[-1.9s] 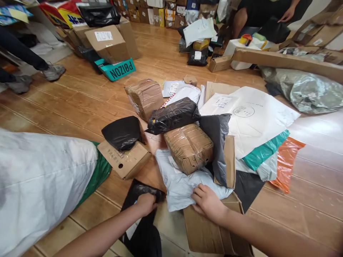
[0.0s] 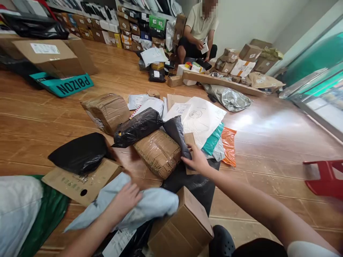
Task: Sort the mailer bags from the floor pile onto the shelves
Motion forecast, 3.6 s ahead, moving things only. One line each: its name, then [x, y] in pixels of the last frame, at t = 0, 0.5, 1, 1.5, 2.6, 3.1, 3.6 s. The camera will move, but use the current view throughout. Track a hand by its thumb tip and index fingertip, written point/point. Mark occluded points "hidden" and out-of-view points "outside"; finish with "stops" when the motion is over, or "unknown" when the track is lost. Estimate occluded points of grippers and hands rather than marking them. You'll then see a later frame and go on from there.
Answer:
dark gray mailer bag with label: [177, 133] [173, 144] [138, 182] [135, 188] [101, 254] [130, 205] [129, 203]
left hand: [134, 197]/[141, 198] [126, 213]/[128, 203] [108, 235]/[98, 195] [117, 198]/[111, 192] unknown
right hand: [183, 157]/[187, 146] [183, 172]/[177, 166] [171, 191]/[163, 192] [164, 178]/[162, 171] [174, 220]/[162, 241] [165, 192]/[164, 190] [167, 190]/[165, 188]

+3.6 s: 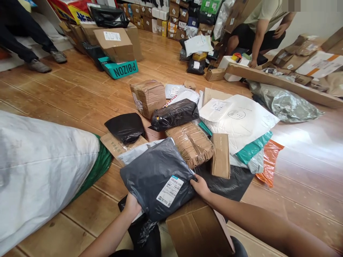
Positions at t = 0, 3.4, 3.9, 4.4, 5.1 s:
light blue mailer bag: [137, 152] hidden hidden [196, 144] [199, 169]
dark gray mailer bag with label: [157, 178] hidden hidden [189, 169] [181, 154]
large white mailer bag: [245, 121] [168, 160] [173, 163] [158, 168] [216, 179]
right hand: [191, 181]/[188, 178] [200, 176]/[206, 154] [207, 177]/[198, 156] [211, 177]/[203, 162] [215, 162]/[210, 153]

